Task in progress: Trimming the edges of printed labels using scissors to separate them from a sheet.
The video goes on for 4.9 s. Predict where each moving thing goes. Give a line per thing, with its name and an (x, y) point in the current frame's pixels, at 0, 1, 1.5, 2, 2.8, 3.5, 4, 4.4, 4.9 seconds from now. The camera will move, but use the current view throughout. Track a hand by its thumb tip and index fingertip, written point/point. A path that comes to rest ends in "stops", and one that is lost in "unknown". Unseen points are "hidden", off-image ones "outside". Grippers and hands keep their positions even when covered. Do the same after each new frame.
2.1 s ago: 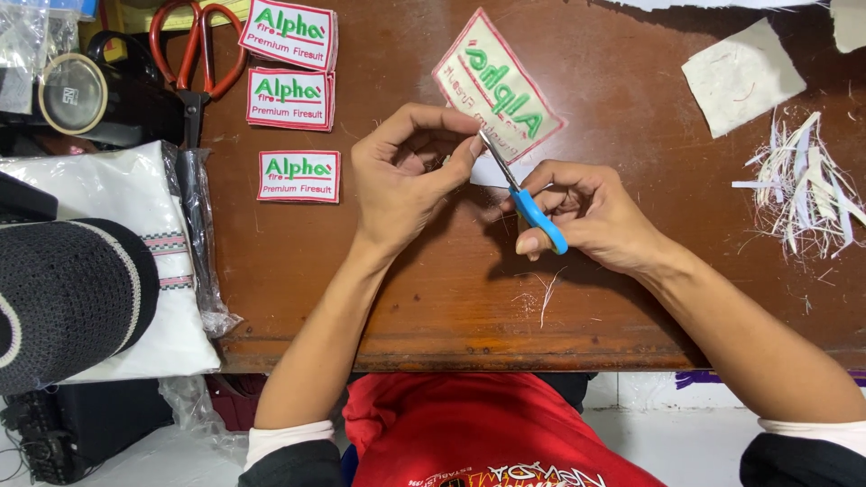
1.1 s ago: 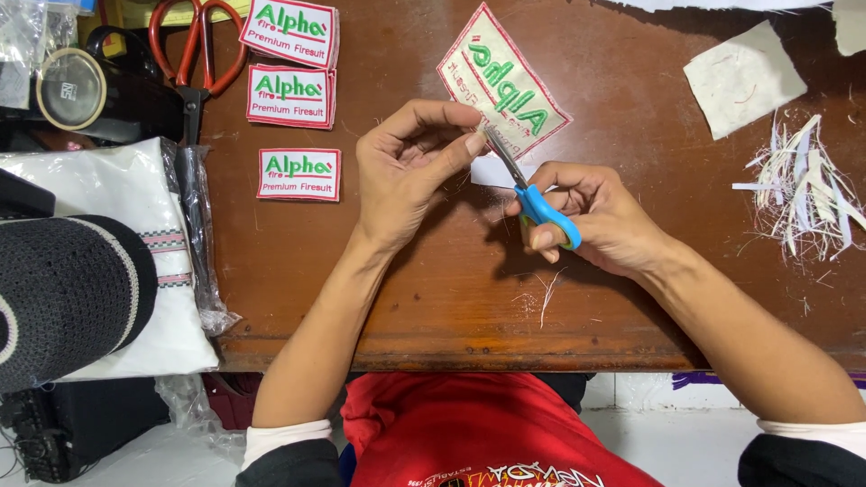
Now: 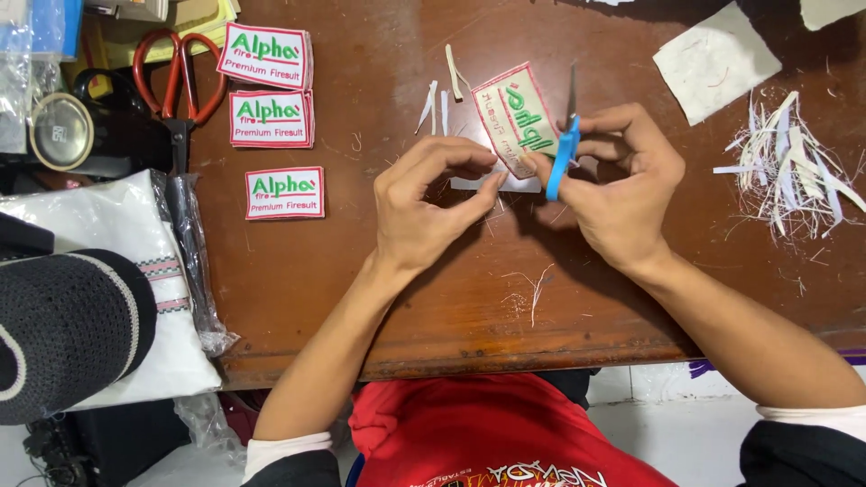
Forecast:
blue-handled scissors: (568, 135) (536, 181) (554, 135) (550, 185) (509, 205) (561, 145) (579, 104) (569, 116) (559, 127)
embroidered Alpha label with red border: (514, 119) (499, 143) (501, 131) (473, 112) (473, 119) (483, 127) (525, 116) (514, 130) (514, 136)
left hand: (500, 175)/(489, 161) (485, 171)/(483, 172) (485, 180)/(473, 182) (454, 161)/(447, 164) (454, 171)/(451, 160) (461, 185)/(450, 173) (483, 182)/(482, 204) (489, 184)/(494, 164) (483, 176)/(488, 166)
right hand: (524, 160)/(575, 128) (524, 176)/(554, 153) (515, 170)/(554, 141) (555, 251)/(537, 205) (513, 264)/(520, 238) (531, 197)/(549, 171) (534, 154)/(580, 121) (527, 166)/(567, 140) (520, 174)/(560, 149)

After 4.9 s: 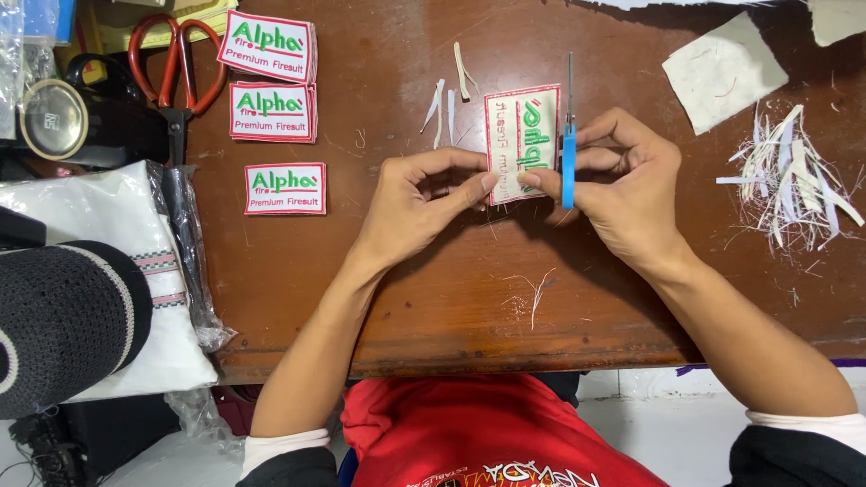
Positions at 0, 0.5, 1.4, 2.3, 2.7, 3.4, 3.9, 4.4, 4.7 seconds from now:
blue-handled scissors: (570, 137) (573, 140) (564, 145) (515, 179) (514, 183) (510, 203) (513, 204) (513, 203) (507, 199)
embroidered Alpha label with red border: (524, 143) (526, 149) (480, 128) (437, 119) (442, 121) (435, 128) (434, 134) (435, 137) (432, 123)
left hand: (492, 183)/(496, 172) (491, 181)/(493, 175) (456, 148)/(463, 142) (449, 151)/(445, 130) (454, 152)/(445, 132) (457, 159)/(442, 133) (452, 157)/(444, 146) (451, 155)/(447, 139) (450, 152)/(450, 139)
right hand: (528, 182)/(569, 158) (528, 185)/(574, 158) (522, 180)/(573, 142) (515, 199)/(535, 166) (519, 193)/(530, 164) (510, 262)/(510, 225) (515, 261)/(516, 227) (515, 259)/(517, 226) (508, 256)/(513, 221)

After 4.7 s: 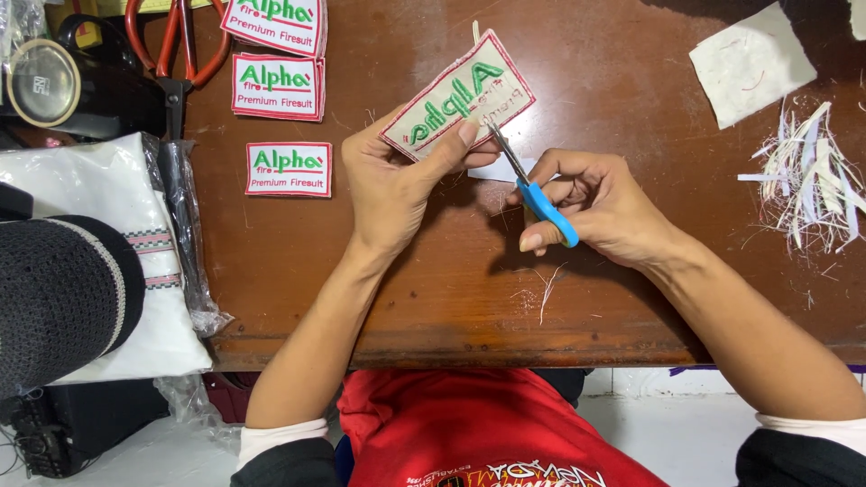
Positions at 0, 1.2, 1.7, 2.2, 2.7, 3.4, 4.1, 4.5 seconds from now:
blue-handled scissors: (528, 187) (512, 222) (616, 110) (607, 140) (584, 174) (583, 169) (575, 178) (575, 175)
embroidered Alpha label with red border: (457, 99) (467, 104) (515, 129) (544, 122) (538, 142) (524, 144) (518, 152) (518, 150)
left hand: (476, 131)/(474, 117) (481, 127)/(482, 117) (522, 160)/(509, 132) (532, 160)/(530, 141) (523, 172)/(522, 155) (519, 170)/(514, 160) (520, 178)/(521, 174) (520, 175)/(520, 167)
right hand: (526, 246)/(533, 210) (517, 278)/(517, 237) (563, 154)/(604, 128) (559, 165)/(610, 140) (559, 166)/(596, 153) (546, 177)/(593, 147) (545, 176)/(587, 152) (547, 172)/(588, 152)

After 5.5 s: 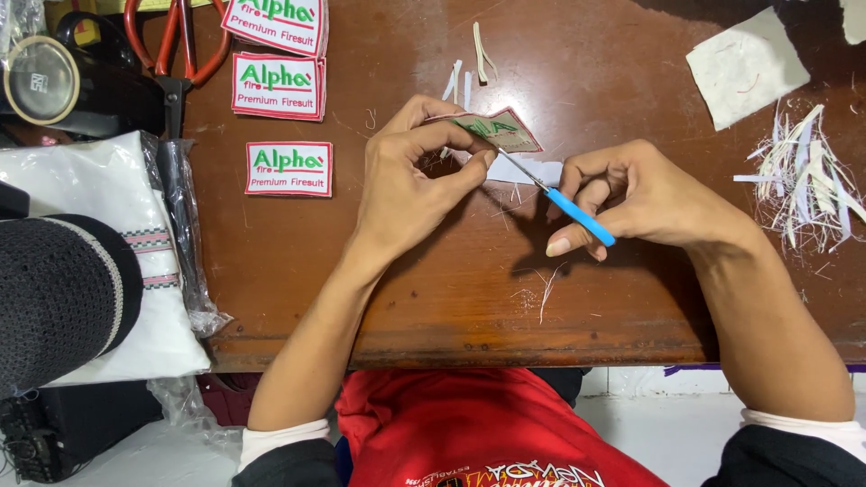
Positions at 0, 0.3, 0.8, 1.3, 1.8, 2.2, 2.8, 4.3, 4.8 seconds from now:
blue-handled scissors: (552, 193) (549, 191) (572, 177) (635, 93) (646, 87) (644, 86) (563, 171) (597, 132) (591, 132)
embroidered Alpha label with red border: (487, 131) (486, 132) (477, 117) (530, 132) (532, 128) (531, 133) (485, 158) (529, 172) (531, 181)
left hand: (486, 154)/(480, 152) (485, 153)/(481, 152) (478, 149)/(478, 140) (522, 177)/(528, 183) (505, 186)/(480, 115) (474, 149)/(508, 120) (502, 136)/(495, 99) (539, 167)/(543, 134) (519, 156)/(528, 149)
right hand: (556, 256)/(569, 230) (551, 250)/(567, 227) (568, 236)/(583, 210) (579, 136)/(630, 111) (587, 127)/(628, 111) (583, 126)/(623, 110) (547, 233)/(556, 193) (555, 158)/(592, 115) (554, 163)/(585, 123)

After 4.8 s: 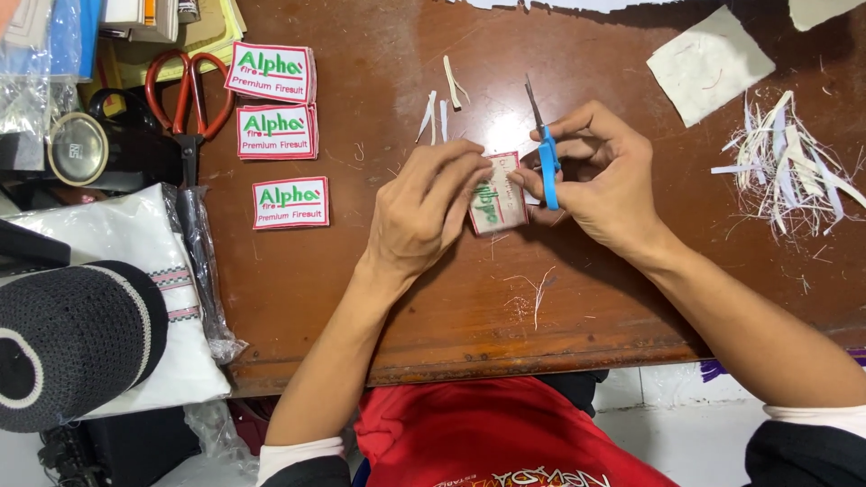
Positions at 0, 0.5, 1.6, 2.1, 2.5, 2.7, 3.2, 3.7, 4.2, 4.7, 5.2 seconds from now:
blue-handled scissors: (545, 143) (547, 142) (504, 200) (529, 187) (562, 129) (588, 100) (582, 108) (525, 195) (515, 198) stops
embroidered Alpha label with red border: (495, 193) (510, 191) (501, 156) (491, 145) (524, 186) (533, 151) (520, 163) (462, 173) (457, 176) stops
left hand: (480, 172)/(488, 165) (476, 169)/(481, 176) (444, 138)/(455, 139) (428, 134)/(442, 134) (472, 169)/(481, 169) (482, 176)/(487, 179) (499, 201)/(466, 140) (457, 159)/(446, 130) (461, 163)/(448, 135) (458, 165)/(451, 133) (460, 151)/(443, 111)
right hand: (516, 175)/(539, 136) (521, 163)/(554, 126) (494, 246)/(505, 233) (500, 230)/(512, 194) (526, 173)/(566, 134) (543, 140)/(588, 113) (537, 154)/(575, 123) (514, 259)/(524, 217) (509, 252)/(521, 230) stops

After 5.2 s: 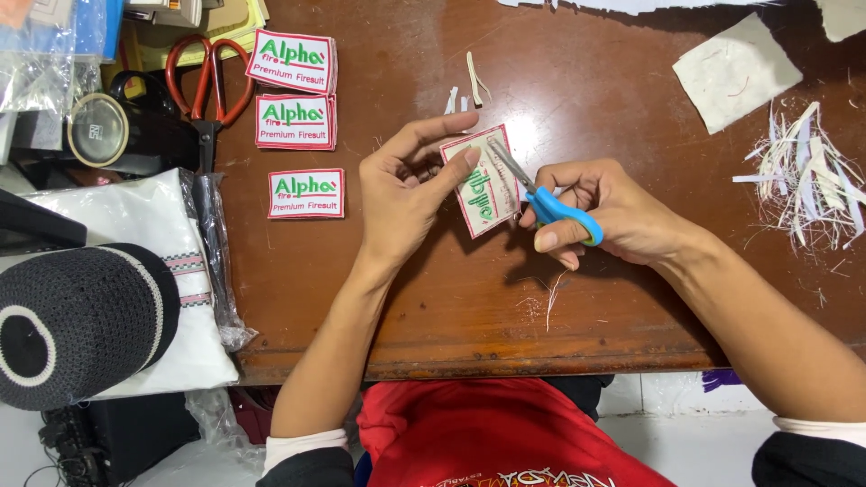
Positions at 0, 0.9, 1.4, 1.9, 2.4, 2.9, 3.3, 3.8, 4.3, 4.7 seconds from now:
blue-handled scissors: (537, 196) (534, 196) (525, 192) (524, 208) (580, 139) (567, 177) (579, 163) (559, 197) (552, 203) (567, 183)
embroidered Alpha label with red border: (482, 180) (479, 177) (486, 169) (489, 167) (521, 198) (531, 183) (530, 176) (522, 171) (519, 179) (525, 189)
left hand: (486, 149)/(471, 108) (483, 153)/(479, 119) (480, 142)/(468, 107) (481, 146)/(464, 104) (511, 181)/(507, 155) (521, 183)/(520, 166) (507, 172)/(504, 160) (514, 188)/(516, 183) (511, 188)/(511, 186) (509, 188)/(510, 189)
right hand: (531, 248)/(539, 228) (525, 246)/(531, 229) (520, 240)/(518, 213) (513, 269)/(521, 226) (542, 183)/(577, 153) (539, 190)/(572, 159) (551, 170)/(586, 146) (556, 183)/(572, 166) (548, 192)/(569, 173) (535, 188)/(570, 160)

